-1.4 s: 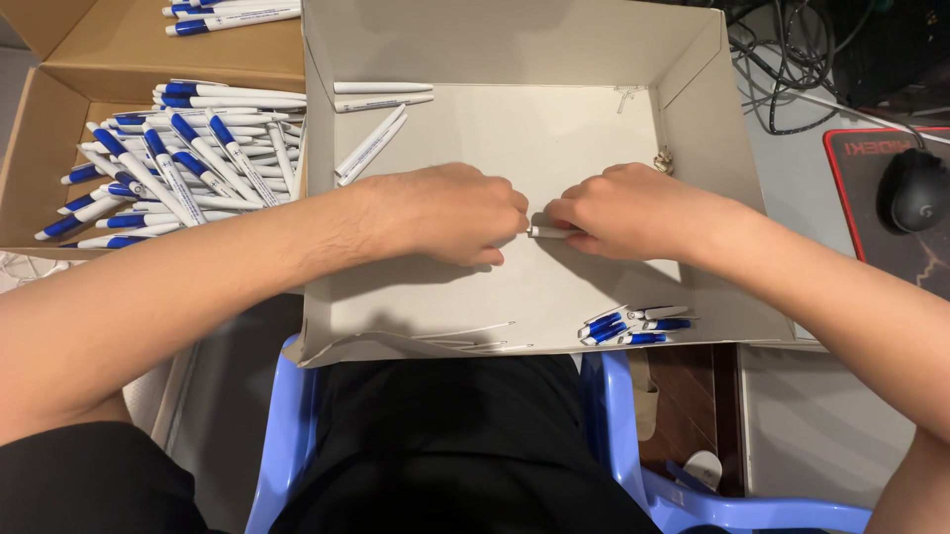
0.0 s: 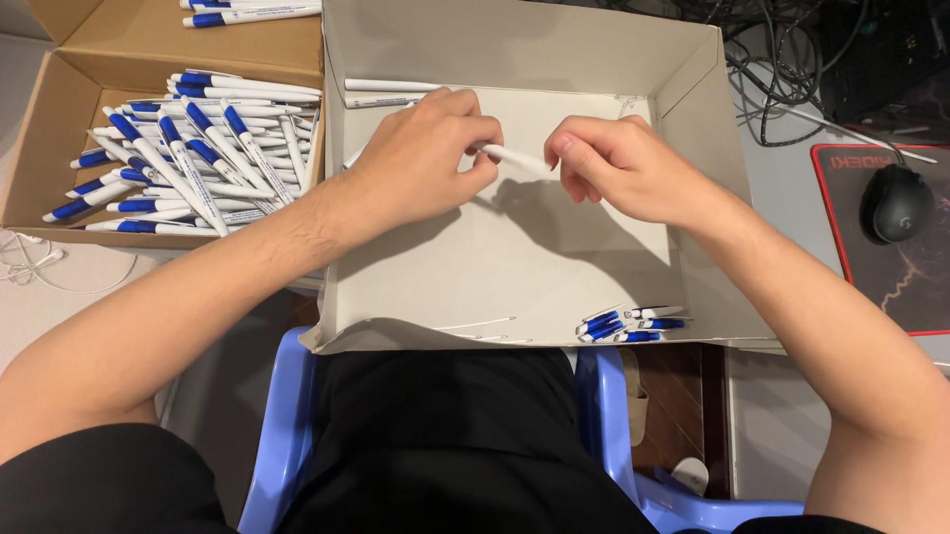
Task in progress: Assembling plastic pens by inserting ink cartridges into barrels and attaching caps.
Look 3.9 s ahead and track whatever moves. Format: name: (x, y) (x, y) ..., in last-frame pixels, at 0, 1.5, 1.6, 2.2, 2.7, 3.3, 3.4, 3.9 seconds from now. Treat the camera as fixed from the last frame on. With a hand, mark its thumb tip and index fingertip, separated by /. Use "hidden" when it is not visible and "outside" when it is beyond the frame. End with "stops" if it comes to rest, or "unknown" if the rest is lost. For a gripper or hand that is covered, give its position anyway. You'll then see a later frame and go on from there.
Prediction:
white pen barrel: (512, 157) (451, 107) (450, 99) (459, 69) (466, 85) (476, 117) (478, 121) (492, 151)
thin white ink cartridge: hidden (525, 163) (520, 169) (500, 268) (454, 322) hidden hidden hidden
small metal spring: hidden (499, 132) (506, 111) (511, 38) (519, 55) (534, 107) (534, 111) (545, 144)
left hand: (481, 157)/(485, 164) (433, 108)/(436, 102) (425, 101)/(428, 110) (437, 99)/(428, 119) (442, 112)/(435, 128) (455, 132)/(458, 136) (458, 136)/(456, 146) (472, 166)/(469, 172)
right hand: (559, 145)/(554, 177) (555, 192)/(552, 200) (556, 196)/(553, 204) (544, 263)/(561, 270) (500, 319)/(502, 330) (536, 171)/(533, 183) (546, 146)/(545, 156) (550, 148)/(549, 168)

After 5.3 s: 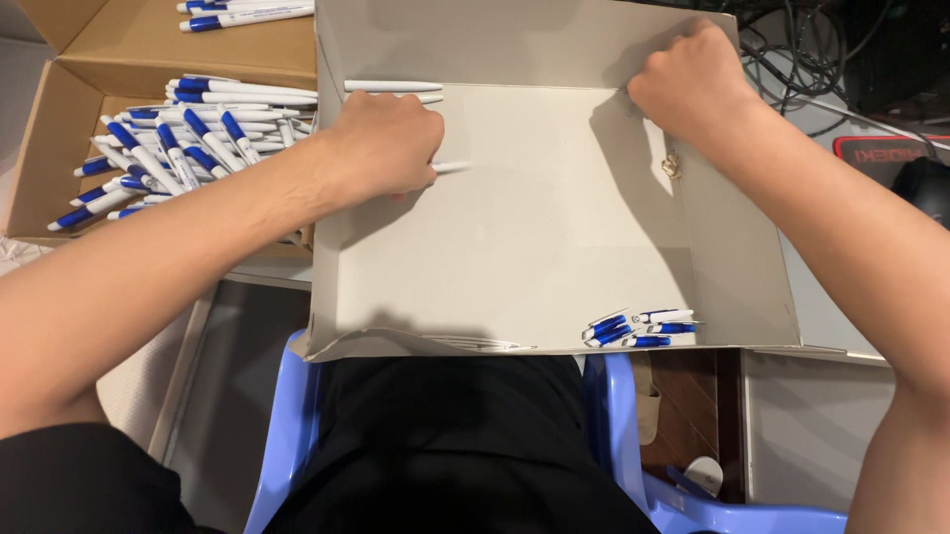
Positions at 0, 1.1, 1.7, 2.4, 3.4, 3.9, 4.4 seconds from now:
white pen barrel: (432, 169) (418, 134) (420, 108) (401, 125) (410, 114) (396, 122) (396, 122)
bunch of white pen barrels: (396, 92) (419, 107) (424, 92) (420, 94) (420, 93) (399, 92) (399, 92)
left hand: (398, 173)/(398, 178) (381, 115)/(396, 125) (375, 96)/(388, 106) (377, 89)/(380, 93) (368, 94)/(372, 97) (380, 100)/(379, 94) (268, 35)/(270, 39)
right hand: (696, 94)/(684, 113) (630, 136)/(656, 141) (672, 105)/(704, 137) (679, 105)/(711, 137) (670, 121)/(700, 150) (669, 123)/(700, 152) (672, 134)/(694, 159)

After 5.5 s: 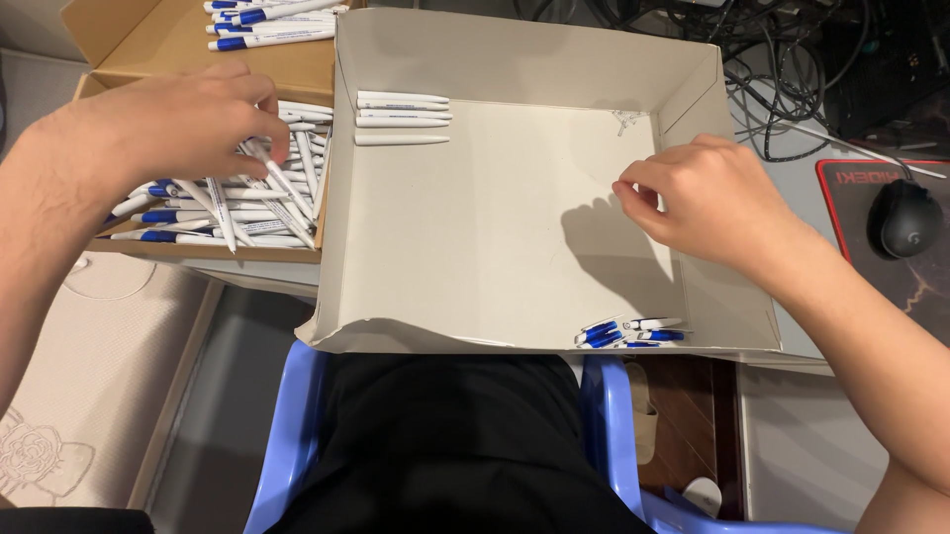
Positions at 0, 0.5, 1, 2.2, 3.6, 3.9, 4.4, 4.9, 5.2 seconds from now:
white pen barrel: (288, 187) (271, 115) hidden (537, 228) (535, 234) (534, 226) stops
blue pen cap with clip: (258, 151) (226, 71) hidden (478, 227) hidden hidden hidden hidden (487, 224)
left hand: (261, 172)/(273, 162) (223, 85)/(231, 73) unknown
right hand: (631, 180)/(652, 202) (633, 182)/(654, 203) (615, 189)/(609, 176) (548, 228)/(539, 236) (563, 232)/(572, 254) (554, 224)/(564, 244) (556, 221)/(557, 234) (554, 227)/(547, 231) (555, 217)/(556, 236)

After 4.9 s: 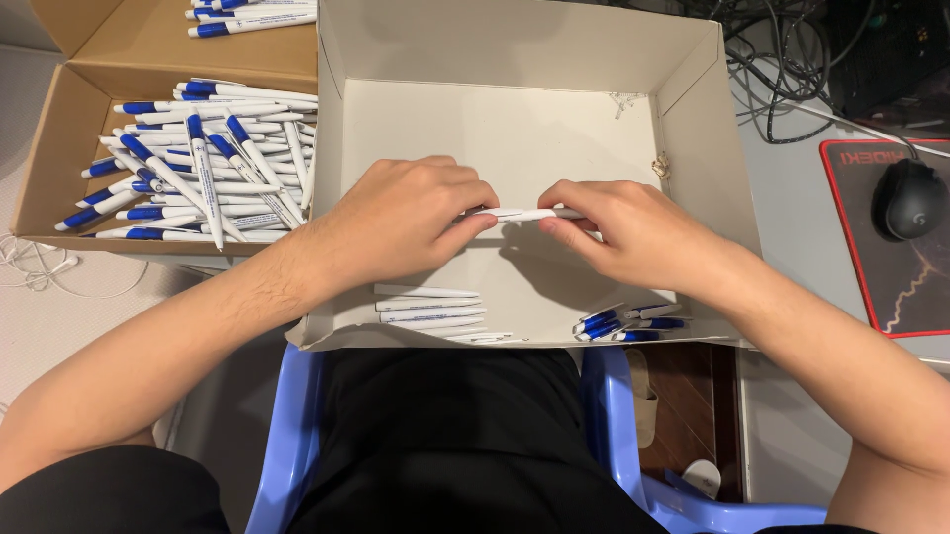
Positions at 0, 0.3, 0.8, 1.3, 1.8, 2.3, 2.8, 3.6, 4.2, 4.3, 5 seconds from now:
blue pen cap with clip: hidden (482, 217) (483, 215) (483, 214) (484, 216) (484, 216) (485, 214) (486, 216) (488, 218) (488, 218) (503, 218)

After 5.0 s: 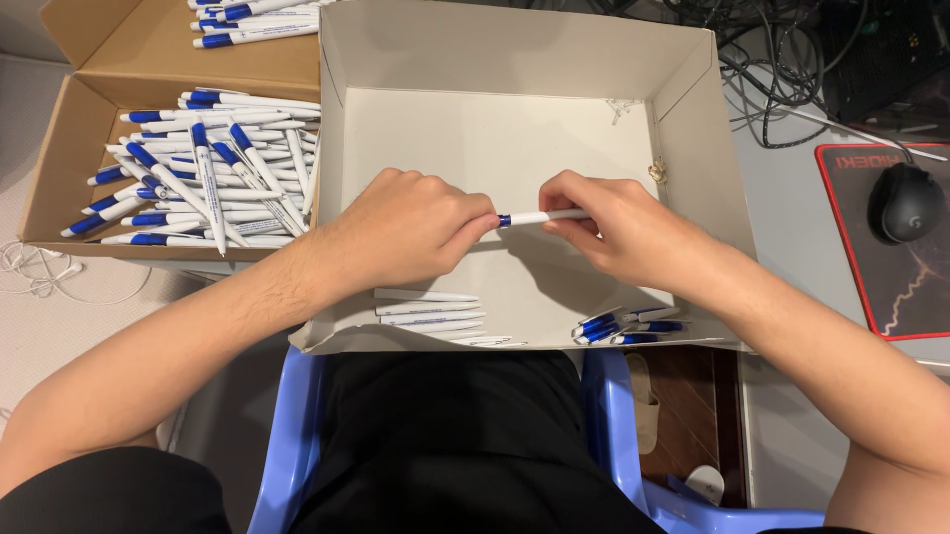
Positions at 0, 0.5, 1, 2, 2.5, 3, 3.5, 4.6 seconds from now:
white pen barrel: (555, 215) (552, 213) (568, 208) (595, 184) (627, 171) (655, 160) (633, 162) (605, 195)
blue pen cap with clip: (500, 221) (493, 213) (497, 211) (494, 209) (481, 185) (553, 265) hidden (605, 304)
left hand: (484, 220)/(473, 233) (492, 222)/(491, 213) (483, 198)/(459, 226) (482, 212)/(492, 201) (464, 189)/(467, 187) (517, 248)/(530, 262) (569, 291)/(565, 289) (450, 323)/(462, 333)
right hand: (557, 223)/(543, 208) (552, 217)/(536, 210) (562, 222)/(562, 206) (580, 191)/(573, 196) (660, 151)/(695, 193) (633, 166)/(648, 190) (613, 166)/(638, 183) (591, 200)/(619, 217)

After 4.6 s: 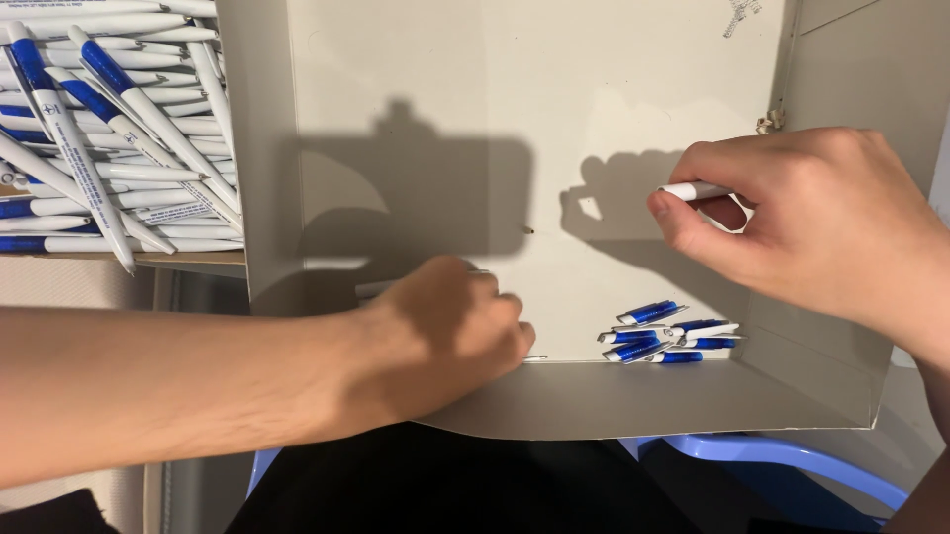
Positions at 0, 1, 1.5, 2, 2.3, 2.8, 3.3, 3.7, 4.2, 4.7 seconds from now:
white pen barrel: (701, 190) (711, 190) (733, 178) (756, 153) (758, 156) (737, 163) (686, 201) (695, 217) (752, 219) (736, 213)
bunch of thin white ink cartridges: (490, 356) (501, 343) (567, 240) outside outside stops
bunch of white pen barrels: (430, 300) (430, 300) (430, 300) (430, 300) (430, 300) (431, 329) (422, 339) stops
thin white ink cartridge: hidden hidden hidden hidden hidden hidden (632, 199) (612, 221) (549, 223) (566, 233)
left hand: (462, 334)/(476, 348) (439, 336)/(457, 367) (529, 280)/(513, 268) (490, 78)/(484, 86) (452, 104)/(455, 122) (459, 309)/(435, 286) (571, 228)/(572, 164) (559, 236)/(576, 235) (462, 238)/(461, 235) (477, 240)/(474, 236)
right hand: (677, 196)/(713, 225) (687, 192)/(726, 225) (709, 181)/(740, 212) (724, 158)/(757, 191) (725, 158)/(746, 187) (698, 180)/(721, 186) (690, 222)/(659, 188) (698, 235)/(679, 201) (700, 254)/(701, 209) (672, 233)/(677, 207)

